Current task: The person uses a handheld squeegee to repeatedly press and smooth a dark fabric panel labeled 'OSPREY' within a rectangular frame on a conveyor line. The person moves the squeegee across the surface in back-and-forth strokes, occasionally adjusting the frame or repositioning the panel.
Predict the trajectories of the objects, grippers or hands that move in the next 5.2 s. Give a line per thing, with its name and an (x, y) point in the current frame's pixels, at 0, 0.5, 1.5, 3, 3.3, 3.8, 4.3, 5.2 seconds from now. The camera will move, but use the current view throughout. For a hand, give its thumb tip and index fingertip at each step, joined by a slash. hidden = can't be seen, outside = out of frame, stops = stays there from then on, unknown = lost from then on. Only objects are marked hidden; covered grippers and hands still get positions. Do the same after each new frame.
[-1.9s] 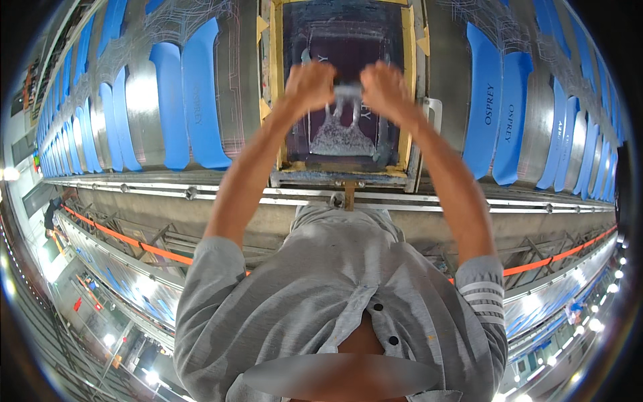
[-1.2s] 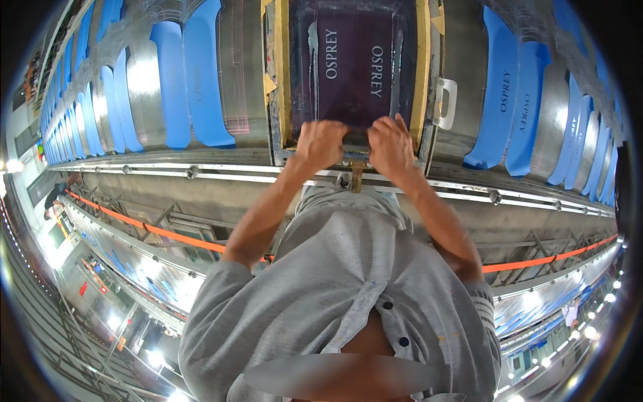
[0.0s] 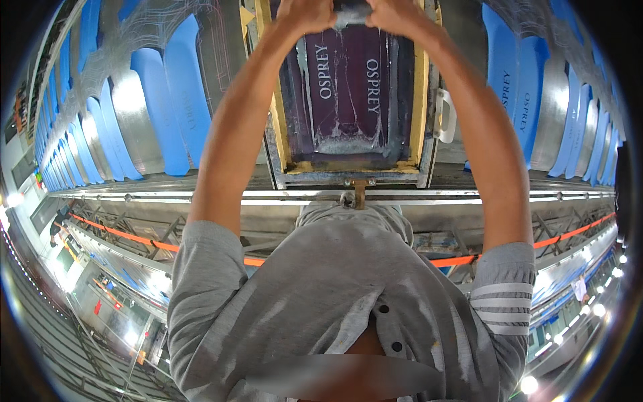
handheld squeegee: (352, 14) (356, 129) (290, 122) (321, 42) (318, 131) (321, 16) (320, 73) (323, 57)
OSPREY screen printing frame: (348, 80) (348, 80) (240, 17) (276, 54) stops
left hand: (328, 15)/(327, 8) (336, 129)/(347, 117) (266, 127)/(277, 104) (297, 51)/(305, 42) (300, 133)/(309, 123) (295, 24)/(305, 16) (298, 79)/(303, 71) (302, 62)/(304, 57)
right hand: (377, 15)/(375, 12) (367, 126)/(368, 119) (414, 8)/(419, 23) (342, 44)/(338, 39) (337, 132)/(334, 126) (344, 17)/(339, 13) (345, 74)/(341, 71) (350, 59)/(346, 56)

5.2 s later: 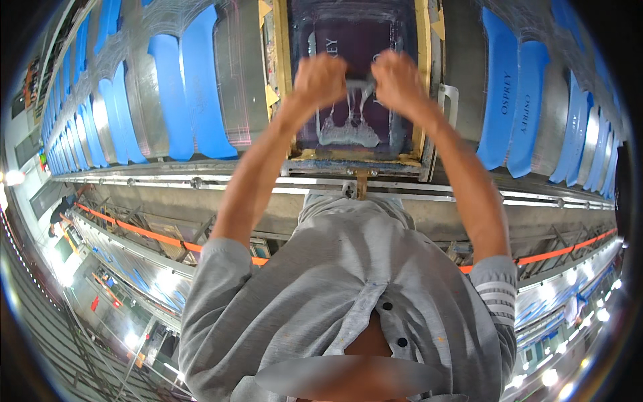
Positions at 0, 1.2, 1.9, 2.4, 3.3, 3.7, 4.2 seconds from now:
handheld squeegee: (360, 78) (367, 138) (349, 150) (355, 130) (368, 112) (368, 106) (369, 122)
OSPREY screen printing frame: (355, 70) (380, 73) (341, 86) (354, 67) (364, 101) stops
left hand: (339, 80)/(341, 75) (349, 138)/(363, 125) (328, 151)/(340, 137) (340, 138)/(349, 123) (353, 112)/(356, 107) (349, 103)/(352, 99) (351, 122)/(353, 116)
right hand: (385, 84)/(381, 80) (457, 66)/(456, 71) (436, 76)/(433, 88) (444, 72)/(444, 80) (390, 113)/(385, 105) (388, 106)/(385, 103) (389, 123)/(383, 113)

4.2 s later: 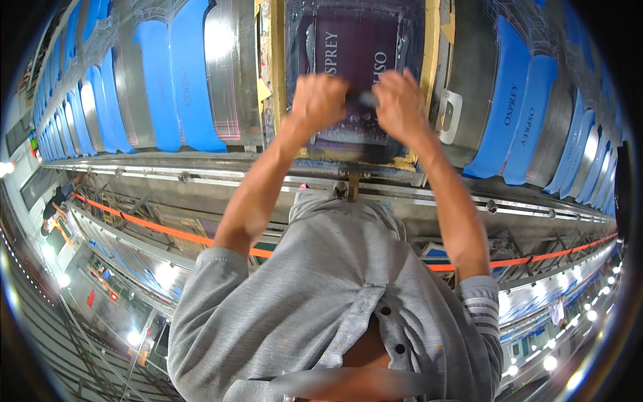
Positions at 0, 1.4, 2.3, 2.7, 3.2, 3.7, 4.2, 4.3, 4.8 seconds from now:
handheld squeegee: (362, 98) (374, 27) (352, 137) (351, 146) (353, 149) (350, 113) outside (370, 4) (353, 118)
OSPREY screen printing frame: (355, 65) (355, 65) (355, 65) (343, 58) (350, 61) (360, 57) (356, 66) stops
left hand: (342, 97)/(344, 91) (346, 26)/(349, 21) (333, 138)/(350, 125) (329, 148)/(342, 134) (331, 152)/(343, 138) (337, 124)/(347, 107) outside (341, 3)/outside (333, 115)/(338, 111)
right hand: (384, 101)/(378, 89) (395, 32)/(393, 29) (447, 75)/(453, 75) (462, 76)/(453, 86) (454, 82)/(446, 83) (458, 88)/(454, 90) outside (389, 11)/(387, 6) (376, 119)/(375, 116)

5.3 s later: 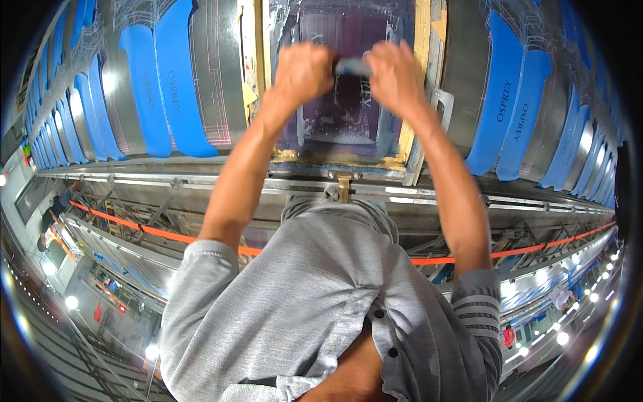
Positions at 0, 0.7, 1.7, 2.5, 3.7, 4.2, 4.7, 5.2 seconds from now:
handheld squeegee: (351, 67) (360, 5) (366, 5) (419, 171) (336, 141) (368, 30) (368, 77) (370, 68)
OSPREY screen printing frame: (345, 72) (345, 72) (345, 72) (421, 80) (344, 47) (357, 77) stops
left hand: (328, 68)/(340, 60) outside (341, 2)/outside (401, 174)/(414, 162) (312, 146)/(332, 130) (337, 30)/(346, 21) (342, 75)/(353, 68) (344, 68)/(348, 63)
right hand: (378, 73)/(371, 63) (387, 8)/(389, 4) (389, 14)/(388, 6) (503, 104)/(502, 104) (441, 60)/(437, 66) (469, 88)/(480, 82) (393, 84)/(385, 74) (395, 72)/(389, 71)

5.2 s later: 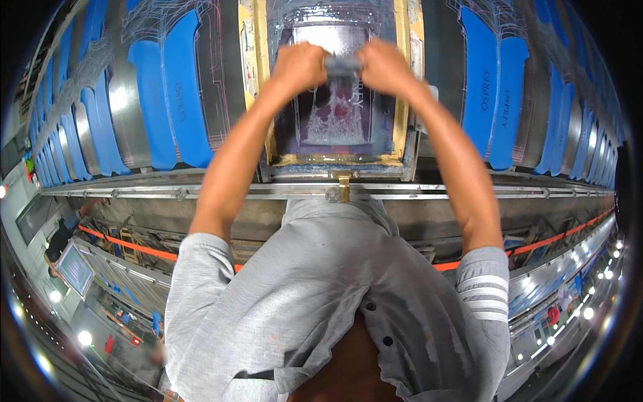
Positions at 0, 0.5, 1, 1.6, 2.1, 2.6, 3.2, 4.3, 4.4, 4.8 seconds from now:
handheld squeegee: (344, 65) (341, 118) (353, 26) (342, 137) (350, 50) (350, 124) (364, 133) (322, 130) (322, 134) (341, 52)
OSPREY screen printing frame: (334, 76) (334, 76) (334, 76) (334, 76) (334, 76) (334, 76) (361, 41) (316, 82) stops
left hand: (321, 67)/(325, 64) (316, 117)/(331, 109) (325, 27)/(335, 15) (321, 136)/(333, 128) (325, 49)/(339, 42) (329, 127)/(343, 116) (342, 139)/(356, 123) (308, 141)/(316, 128) (309, 141)/(318, 128) (321, 53)/(328, 46)
right hand: (365, 65)/(361, 66) (364, 119)/(354, 110) (378, 28)/(374, 26) (365, 137)/(359, 133) (372, 51)/(366, 48) (361, 123)/(363, 89) (456, 50)/(454, 53) (402, 59)/(400, 63) (402, 62)/(401, 66) (421, 78)/(426, 75)

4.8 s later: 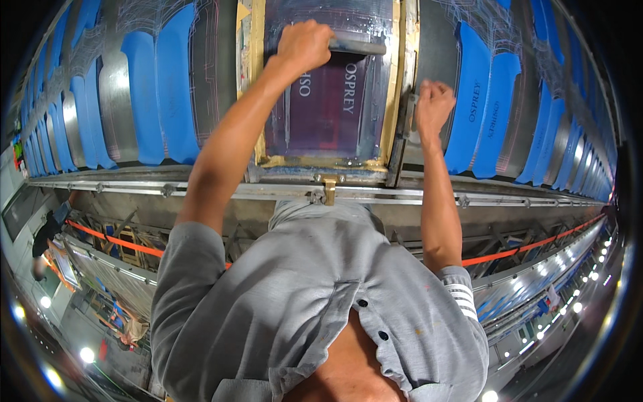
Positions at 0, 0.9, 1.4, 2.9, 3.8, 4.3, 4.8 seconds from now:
handheld squeegee: (342, 46) (324, 126) (334, 56) (344, 50) (316, 138) (336, 136) (307, 139)
OSPREY screen printing frame: (327, 80) (327, 80) (327, 80) (327, 80) (327, 80) (322, 62) (279, 56)
left hand: (320, 45)/(328, 39) (299, 124)/(315, 116) (305, 57)/(321, 47) (314, 50)/(328, 42) (290, 142)/(306, 130) (315, 139)/(330, 125) (282, 143)/(298, 127)
right hand: (425, 80)/(430, 78) (350, 124)/(344, 118) (361, 59)/(355, 53) (370, 53)/(366, 50) (350, 113)/(363, 88) (434, 63)/(428, 76) (402, 61)/(395, 71)

